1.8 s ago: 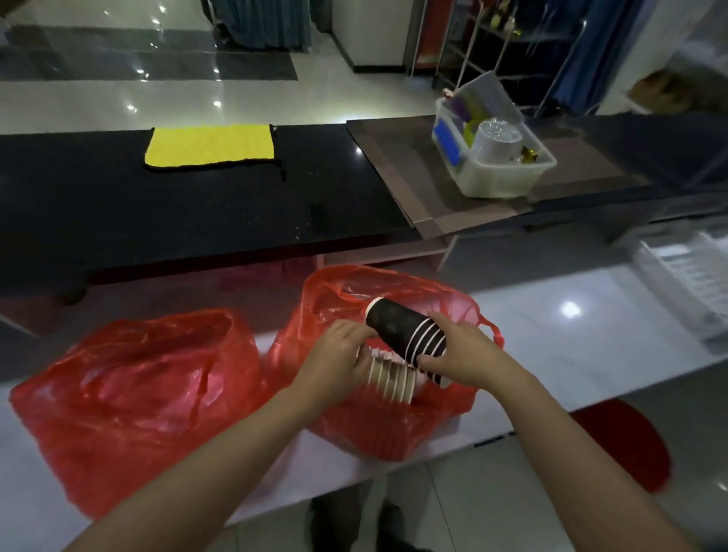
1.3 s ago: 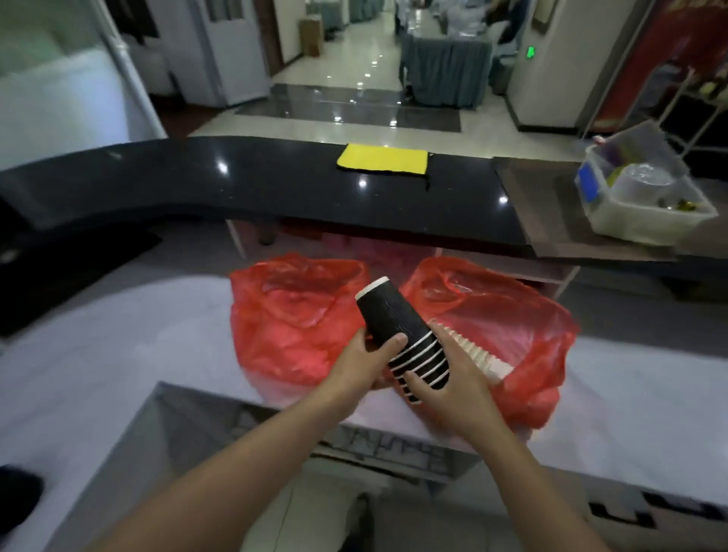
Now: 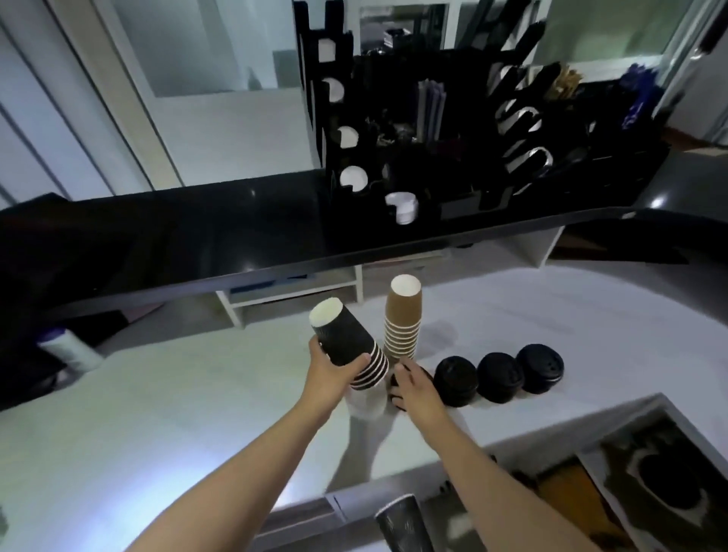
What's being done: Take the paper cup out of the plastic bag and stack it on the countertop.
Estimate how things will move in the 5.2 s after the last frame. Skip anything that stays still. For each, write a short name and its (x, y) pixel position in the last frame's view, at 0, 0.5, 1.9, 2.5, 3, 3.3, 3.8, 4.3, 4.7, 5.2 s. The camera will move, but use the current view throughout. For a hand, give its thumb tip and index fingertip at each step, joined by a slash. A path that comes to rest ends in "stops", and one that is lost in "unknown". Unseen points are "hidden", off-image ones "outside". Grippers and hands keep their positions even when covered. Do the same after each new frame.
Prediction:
stack of black paper cups: (349, 344) (338, 325) (352, 335) stops
single black paper cup: (403, 525) (403, 525) (403, 525) (403, 525) (403, 525) (403, 525) outside outside outside outside
left hand: (370, 354)/(330, 326) (354, 343)/(322, 312) (514, 459)/(498, 431) outside outside outside outside outside outside outside
right hand: (394, 368)/(391, 363) (387, 352)/(380, 349) (625, 499)/(608, 490) outside outside outside outside outside outside outside

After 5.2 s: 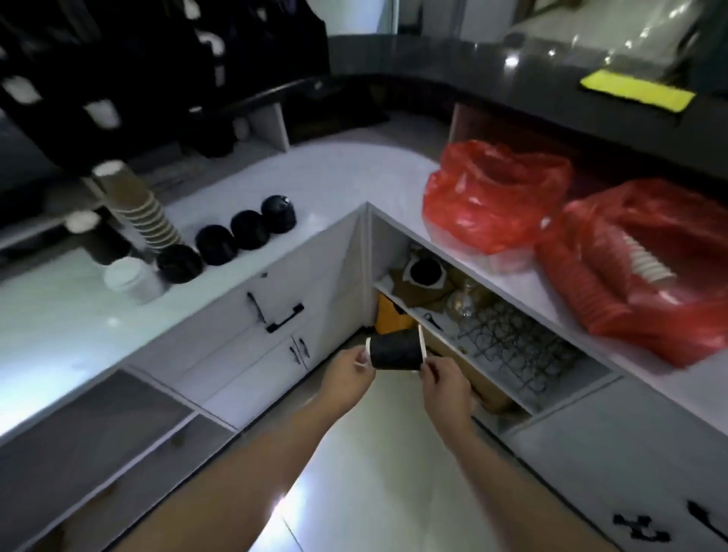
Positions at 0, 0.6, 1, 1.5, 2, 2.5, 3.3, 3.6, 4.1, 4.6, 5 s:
single black paper cup: (396, 349) (132, 299) (3, 289) outside outside outside outside stops
left hand: (371, 369)/(377, 361) (116, 333)/(96, 296) outside outside outside outside (2, 290)/(14, 285) (94, 270)/(105, 267) (299, 239)/(306, 240) (484, 236)/(489, 239) (564, 221)/(573, 225)
right hand: (426, 370)/(422, 368) (175, 296)/(172, 297) (53, 274)/(53, 267) outside outside outside (24, 275)/(10, 280) (119, 256)/(116, 262) (350, 235)/(349, 249) (556, 250)/(550, 257) (660, 257)/(652, 255)

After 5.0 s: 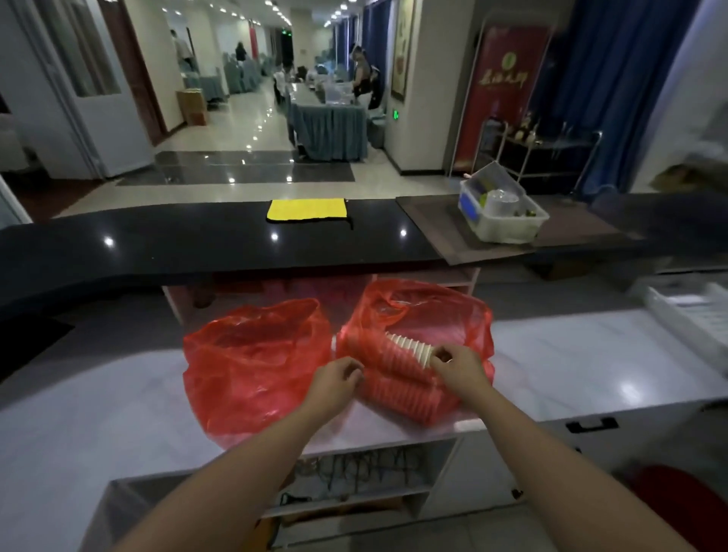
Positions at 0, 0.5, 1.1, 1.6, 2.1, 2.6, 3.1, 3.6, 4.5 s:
stack of tan paper cups: (407, 348) (410, 347) (412, 343) (447, 341) (368, 384) (34, 539) outside outside outside
red plastic bag: (415, 351) (423, 350) (429, 343) (429, 351) (406, 356) stops
left hand: (356, 375)/(364, 373) (393, 358)/(397, 344) (392, 358)/(392, 343) (405, 355)/(406, 341) (351, 367)/(341, 369) (25, 505)/outside outside outside outside
right hand: (436, 364)/(433, 368) (418, 355)/(420, 330) (411, 357)/(406, 332) (447, 350)/(453, 336) (385, 409)/(381, 376) outside/(75, 518) outside outside outside

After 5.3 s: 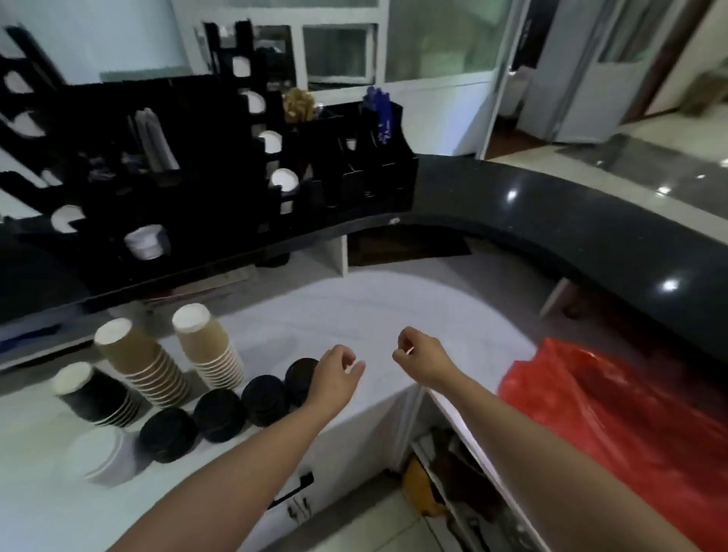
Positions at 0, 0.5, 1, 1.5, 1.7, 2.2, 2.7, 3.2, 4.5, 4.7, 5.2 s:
stack of tan paper cups: outside outside outside outside outside outside outside outside (282, 305) (271, 302) (250, 325)
left hand: (362, 362)/(354, 361) (587, 449)/(582, 436) outside outside outside outside outside outside (284, 302)/(258, 277) (268, 305)/(249, 284) (237, 369)/(236, 358)
right hand: (399, 353)/(404, 353) (700, 496)/(711, 501) outside outside outside outside outside outside (272, 325)/(290, 284) (261, 323)/(276, 284) (248, 343)/(254, 305)

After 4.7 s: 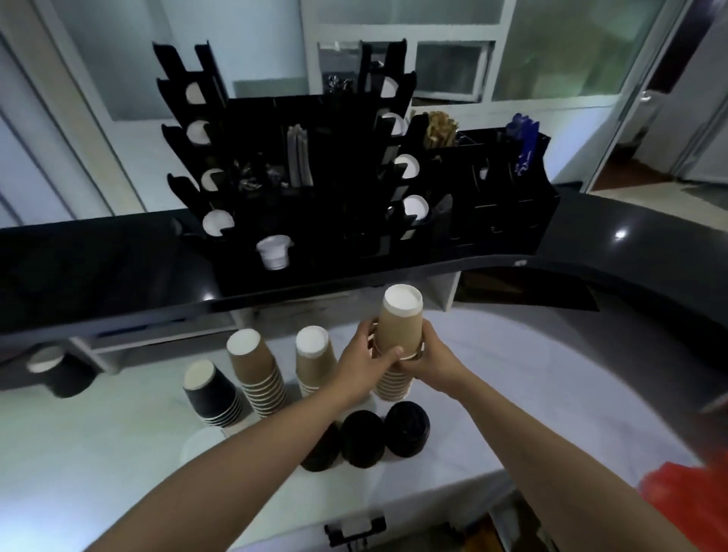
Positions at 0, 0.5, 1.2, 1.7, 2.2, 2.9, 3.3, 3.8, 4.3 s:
stack of tan paper cups: (398, 340) (368, 353) (371, 361) stops
left hand: (402, 348)/(383, 319) (352, 403)/(349, 388) (417, 417)/(424, 413) outside outside unknown
right hand: (389, 364)/(406, 322) (365, 377)/(373, 335) (453, 386)/(458, 386) outside unknown

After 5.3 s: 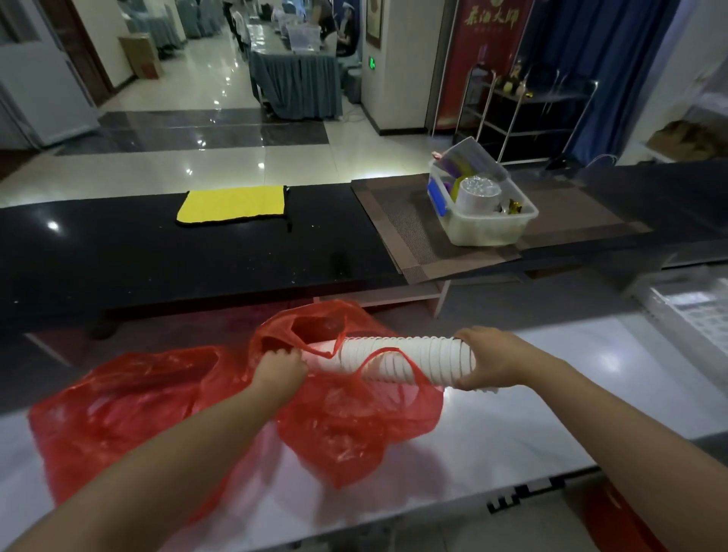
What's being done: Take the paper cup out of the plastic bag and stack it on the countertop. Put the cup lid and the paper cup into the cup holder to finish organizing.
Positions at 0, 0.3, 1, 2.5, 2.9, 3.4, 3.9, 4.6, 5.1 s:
tall stack of white paper cups: (389, 359) (409, 354) (489, 349) outside hidden outside outside outside outside
red plastic bag: (345, 393) (353, 392) (330, 383) (330, 383) hidden hidden hidden hidden hidden
left hand: (294, 368)/(296, 360) (318, 399)/(337, 372) (379, 332)/(365, 338) unknown
right hand: (454, 387)/(450, 342) (477, 390)/(473, 344) (587, 391)/(571, 335) outside outside outside outside outside outside

